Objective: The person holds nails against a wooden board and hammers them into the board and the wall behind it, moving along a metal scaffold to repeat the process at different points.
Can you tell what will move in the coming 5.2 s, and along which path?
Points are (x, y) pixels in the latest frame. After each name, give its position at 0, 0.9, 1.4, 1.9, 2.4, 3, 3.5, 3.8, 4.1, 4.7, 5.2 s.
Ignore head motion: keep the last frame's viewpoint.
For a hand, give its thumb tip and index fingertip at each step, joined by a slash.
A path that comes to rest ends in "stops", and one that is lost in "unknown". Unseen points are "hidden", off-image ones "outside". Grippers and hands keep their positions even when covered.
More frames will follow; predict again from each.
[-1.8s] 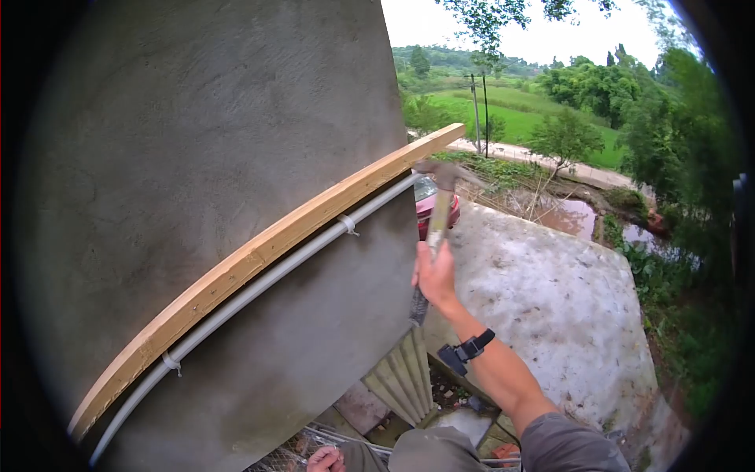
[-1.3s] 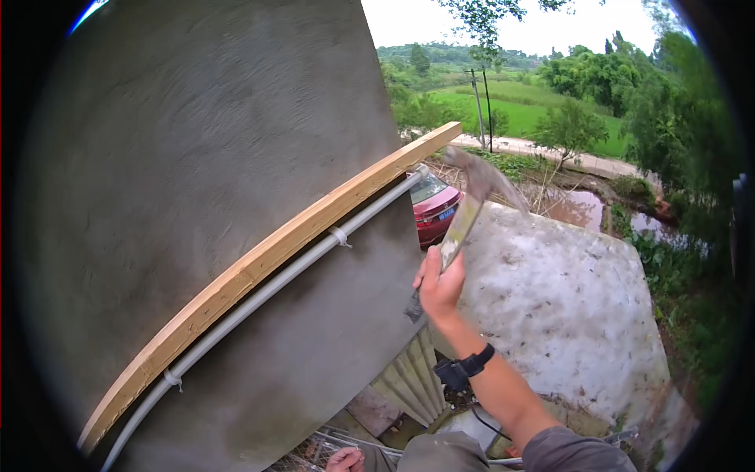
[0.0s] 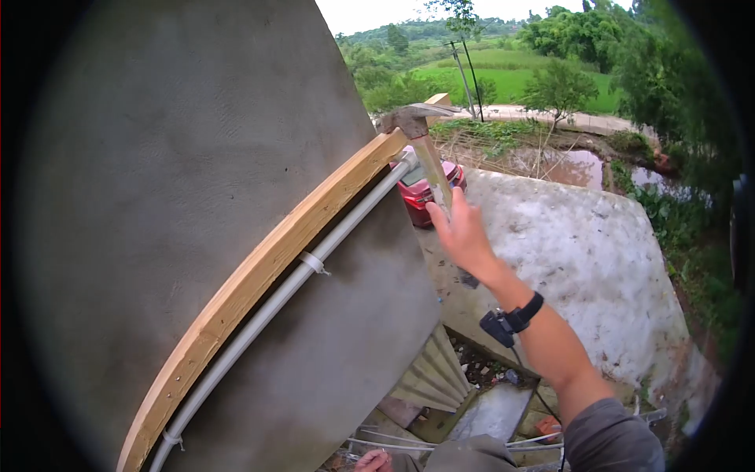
claw hammer: (438, 181) (443, 165) (436, 192) (482, 309) (478, 299) (451, 235) (433, 233) (492, 248) (443, 232) (505, 247) (560, 282)
left hand: (384, 453)/(385, 453) (384, 459)/(383, 458) (377, 438)/(375, 436) (381, 147)/(378, 141) (393, 153)/(395, 151) (393, 153)/(395, 149) (388, 153)/(391, 145) (369, 124)/(370, 113) (367, 112)/(367, 114) (364, 113)/(365, 116) (363, 114)/(363, 120)
right hand: (428, 206)/(442, 201) (430, 191)/(444, 185) (429, 215)/(445, 213) (475, 343)/(484, 336) (469, 329)/(478, 325) (436, 258)/(446, 260) (427, 256)/(438, 258) (459, 260)/(463, 261) (428, 254)/(435, 256) (461, 261)/(460, 261) (511, 273)/(502, 269)

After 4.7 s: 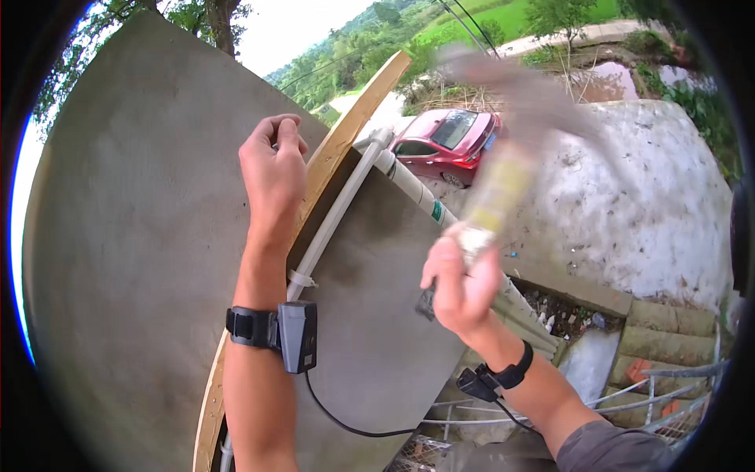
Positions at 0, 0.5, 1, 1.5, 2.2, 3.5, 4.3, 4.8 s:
claw hammer: (492, 206) (570, 240) (597, 250) (589, 273) (462, 187) (587, 158) (564, 131) (604, 113)
right hand: (433, 240)/(441, 238) (493, 244)/(487, 239) (539, 239)/(524, 236) (523, 255)/(515, 258) (424, 222)/(432, 222) (514, 175)/(507, 175) (523, 162)/(519, 162) (564, 118)/(540, 134)

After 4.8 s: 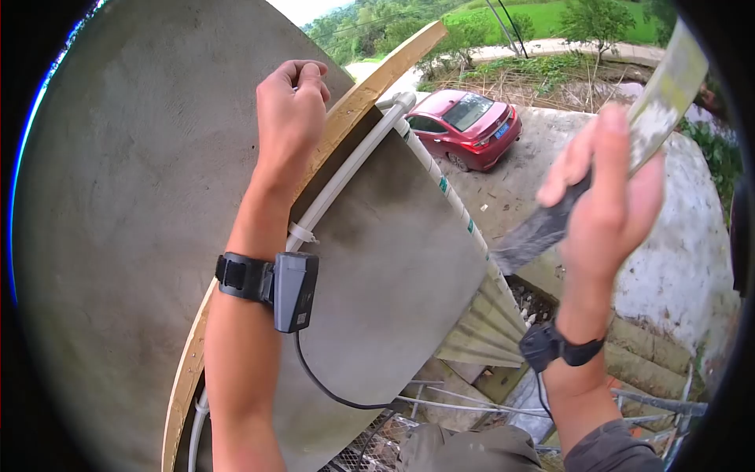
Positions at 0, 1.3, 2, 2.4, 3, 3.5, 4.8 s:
claw hammer: (649, 124) (529, 328) (551, 325) (549, 314) (573, 314) (536, 266) (563, 272)
steel nail: hidden hidden hidden (499, 366) (341, 105) (355, 117) (364, 100)
left hand: (313, 68)/(325, 72) (464, 340)/(504, 328) (493, 360)/(511, 376) (495, 375)/(498, 368) (332, 117)/(334, 105) (344, 120)/(351, 110) (204, 229)/(221, 225)
right hand: (611, 117)/(585, 126) (481, 372)/(491, 341) (499, 363)/(513, 349) (506, 363)/(520, 353) (563, 355)/(564, 355) (515, 329)/(525, 307) (462, 290)/(464, 291)

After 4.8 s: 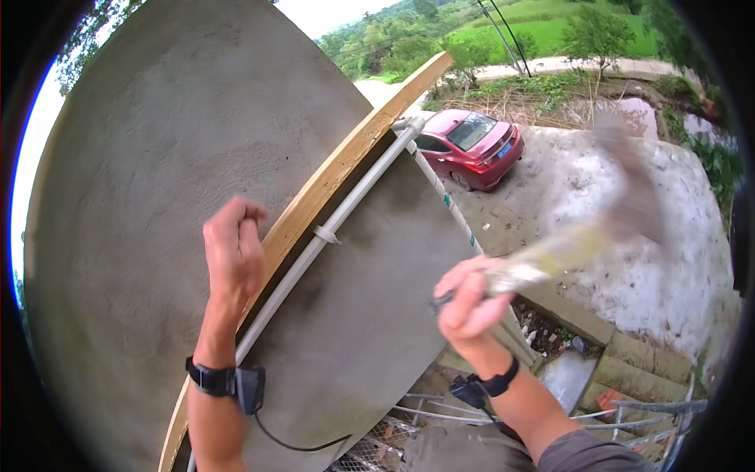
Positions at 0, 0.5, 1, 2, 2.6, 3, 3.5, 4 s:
claw hammer: (545, 260) (523, 260) (521, 247) (484, 254) (450, 205) (420, 217) (437, 223) (489, 264)
left hand: (242, 219)/(257, 216) (252, 236)/(270, 227) (247, 238)/(267, 227) (249, 232)/(263, 223) (245, 235)/(266, 227) (243, 239)/(263, 231) stops
right hand: (460, 275)/(463, 277) (450, 266)/(456, 265) (455, 255)/(461, 252) (429, 265)/(436, 260) (429, 248)/(437, 246) (406, 253)/(418, 253) (442, 263)/(447, 257) (435, 266)/(444, 258)

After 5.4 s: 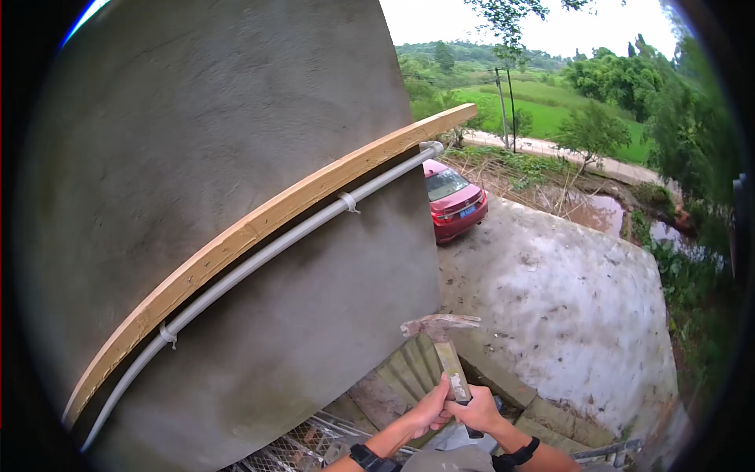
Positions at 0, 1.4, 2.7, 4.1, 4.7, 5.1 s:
claw hammer: (454, 373) (469, 369) (479, 363) stops
left hand: (444, 375)/(463, 404) (446, 406)/(448, 414) (454, 416)/(449, 417) (438, 412)/(440, 418) (439, 395)/(440, 400) (448, 398)/(447, 403)
right hand: (444, 403)/(446, 401) (457, 402)/(460, 398) (469, 398)/(473, 404) (464, 400)/(469, 393) stops

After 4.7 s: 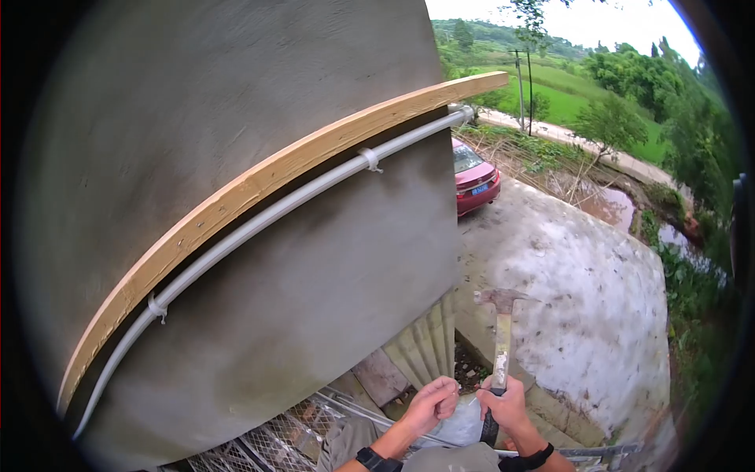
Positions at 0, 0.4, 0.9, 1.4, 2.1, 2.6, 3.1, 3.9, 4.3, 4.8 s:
claw hammer: (501, 358) (497, 358) (484, 352) (504, 346) (511, 227) (462, 186) (473, 188) (572, 241) (583, 202) (612, 202)
steel nail: (459, 389) (464, 392) (460, 395) (458, 305) (426, 102) (423, 99) (419, 105) stops
left hand: (451, 387)/(451, 393) (459, 391)/(458, 396) (465, 398)/(466, 394) (435, 103)/(445, 101) (432, 97)/(438, 96) (429, 97)/(433, 95) (423, 93)/(429, 91) (374, 117)/(366, 112) (369, 115)/(364, 114) (363, 119)/(360, 116)
right hand: (478, 392)/(484, 388) (479, 390)/(483, 389) (473, 391)/(476, 388) (488, 378)/(495, 376) (499, 262)/(503, 250) (455, 223)/(462, 213) (462, 220)/(470, 214) (525, 225)/(524, 214) (521, 200)/(516, 206) (543, 189)/(534, 193)

